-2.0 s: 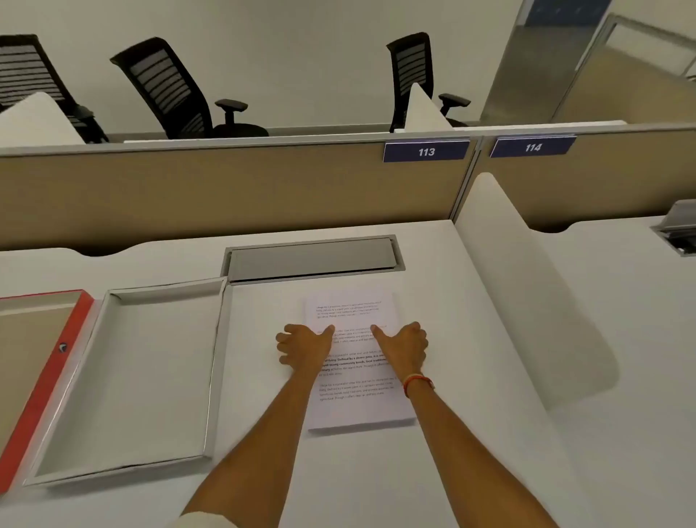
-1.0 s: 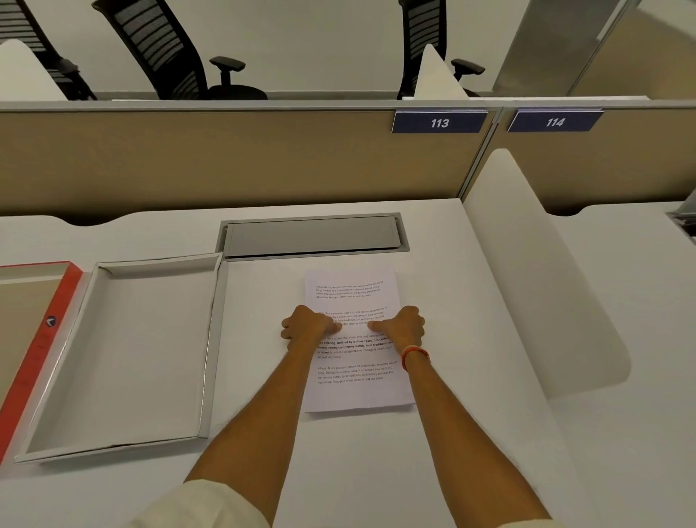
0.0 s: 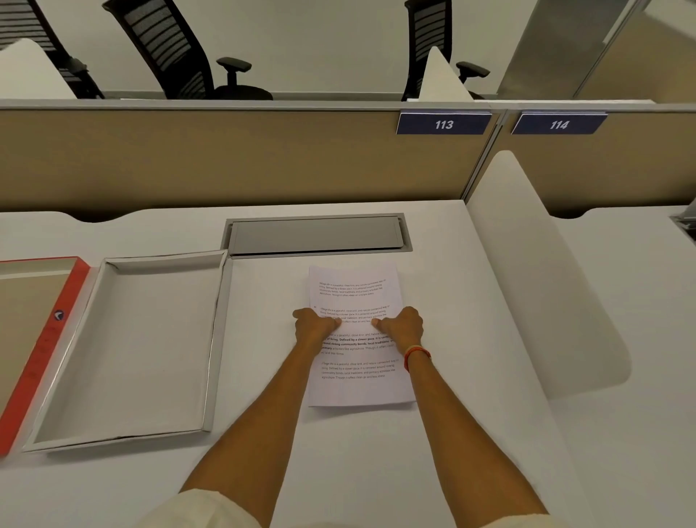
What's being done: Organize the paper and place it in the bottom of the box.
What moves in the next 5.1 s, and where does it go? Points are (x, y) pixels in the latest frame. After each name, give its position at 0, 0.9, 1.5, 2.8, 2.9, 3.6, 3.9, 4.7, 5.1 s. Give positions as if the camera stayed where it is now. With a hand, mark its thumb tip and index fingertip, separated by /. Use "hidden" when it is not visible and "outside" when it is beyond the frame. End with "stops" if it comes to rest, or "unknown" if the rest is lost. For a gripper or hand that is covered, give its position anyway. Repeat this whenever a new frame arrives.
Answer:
stack of printed white paper: (358, 332) (370, 273) (371, 290) (341, 269) (335, 270) (228, 288) (188, 297) (132, 325) (133, 333)
left hand: (342, 322)/(313, 316) (340, 270)/(324, 255) (349, 292)/(320, 266) (311, 253)/(293, 239) (302, 252)/(285, 238) (193, 265)/(180, 255) (151, 274)/(141, 263) (98, 304)/(97, 296) (102, 315)/(99, 309)
right hand: (372, 321)/(391, 322) (401, 273)/(417, 262) (395, 288)/(416, 263) (374, 256)/(381, 252) (365, 255)/(374, 251) (260, 266)/(273, 265) (218, 276)/(233, 271) (168, 305)/(191, 298) (173, 316)/(185, 306)

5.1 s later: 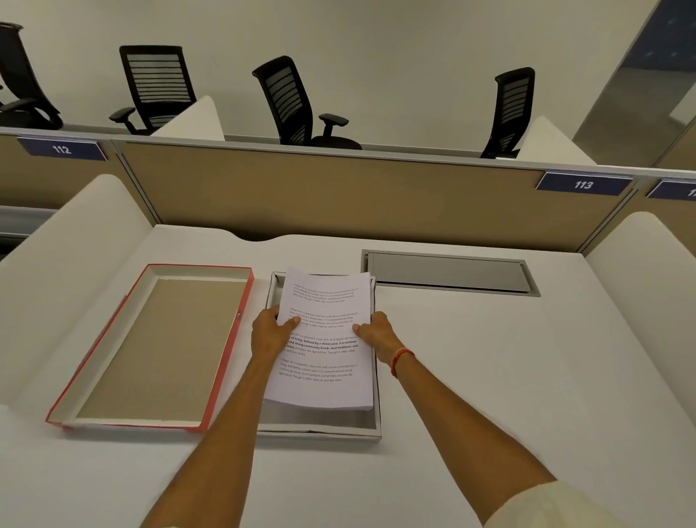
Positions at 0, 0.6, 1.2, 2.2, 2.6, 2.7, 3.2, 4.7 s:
left hand: (299, 319)/(289, 314) (295, 327)/(284, 324) (293, 335)/(286, 330) (272, 319)/(277, 322) (271, 319)/(278, 322) (276, 316)/(276, 323) (293, 342)/(290, 358) (294, 388)/(304, 403)
right hand: (355, 328)/(359, 321) (352, 336)/(353, 331) (353, 335)/(357, 333) (370, 341)/(365, 337) (369, 341)/(364, 339) (369, 342)/(363, 340) (355, 310)/(354, 313) (329, 293)/(323, 293)

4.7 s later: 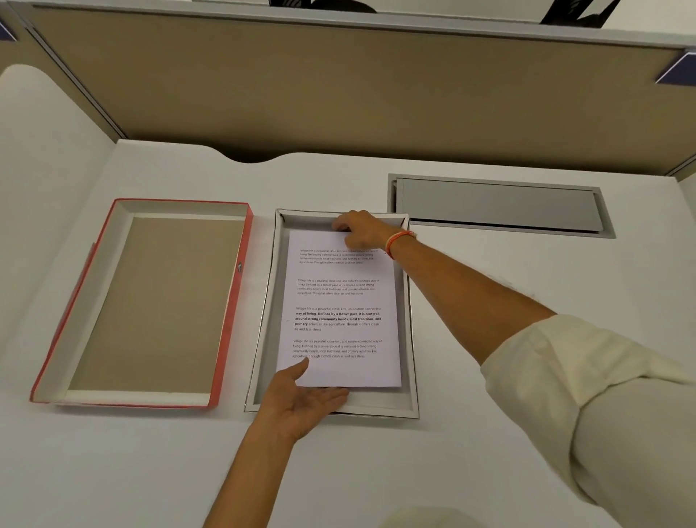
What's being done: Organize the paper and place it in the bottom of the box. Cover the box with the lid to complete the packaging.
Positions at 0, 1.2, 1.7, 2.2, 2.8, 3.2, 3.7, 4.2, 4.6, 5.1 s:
red-edged box lid: (158, 302) (158, 302) (158, 302) (158, 302) (166, 304) (169, 304) (157, 288) (148, 276) (187, 282) (182, 264)
left hand: (314, 364)/(326, 376) (312, 364)/(323, 377) (316, 360)/(327, 372) (236, 320)/(236, 314) (85, 334)/(66, 314) (58, 366)/(52, 365) (37, 317)/(33, 322) (54, 283)/(44, 291) (160, 283)/(113, 285) (144, 273)/(201, 294)
right hand: (351, 238)/(342, 237) (356, 238)/(340, 239) (352, 244)/(338, 236) (344, 251)/(336, 230) (236, 317)/(243, 293) (213, 371)/(215, 335) (228, 356)/(242, 367) (137, 228)/(157, 242) (154, 205)/(171, 189) (190, 178)/(184, 182)

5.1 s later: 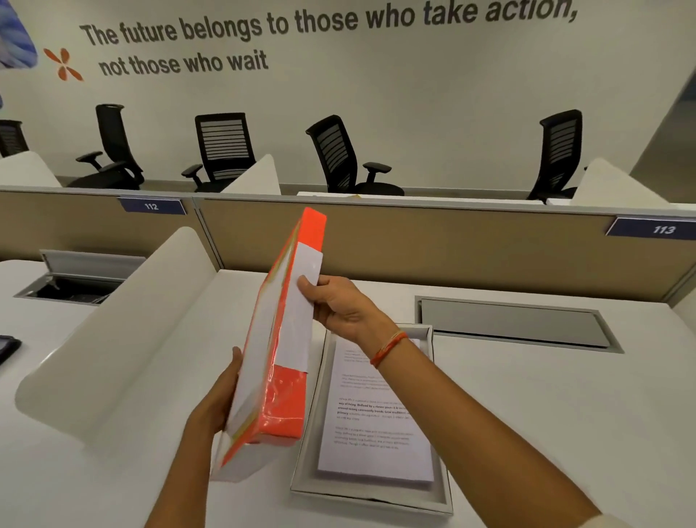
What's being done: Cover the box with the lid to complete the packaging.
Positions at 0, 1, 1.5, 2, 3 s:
red-edged box lid: (264, 348) (371, 394) (372, 399) (373, 404) (376, 406)
left hand: (243, 349)/(272, 374) (320, 366)/(315, 361) (322, 367)/(314, 358) (331, 378)/(314, 358) (362, 389)/(340, 354)
right hand: (301, 283)/(293, 287) (435, 364)/(442, 368) (432, 371)/(438, 374) (419, 375)/(443, 358) (398, 390)/(430, 358)

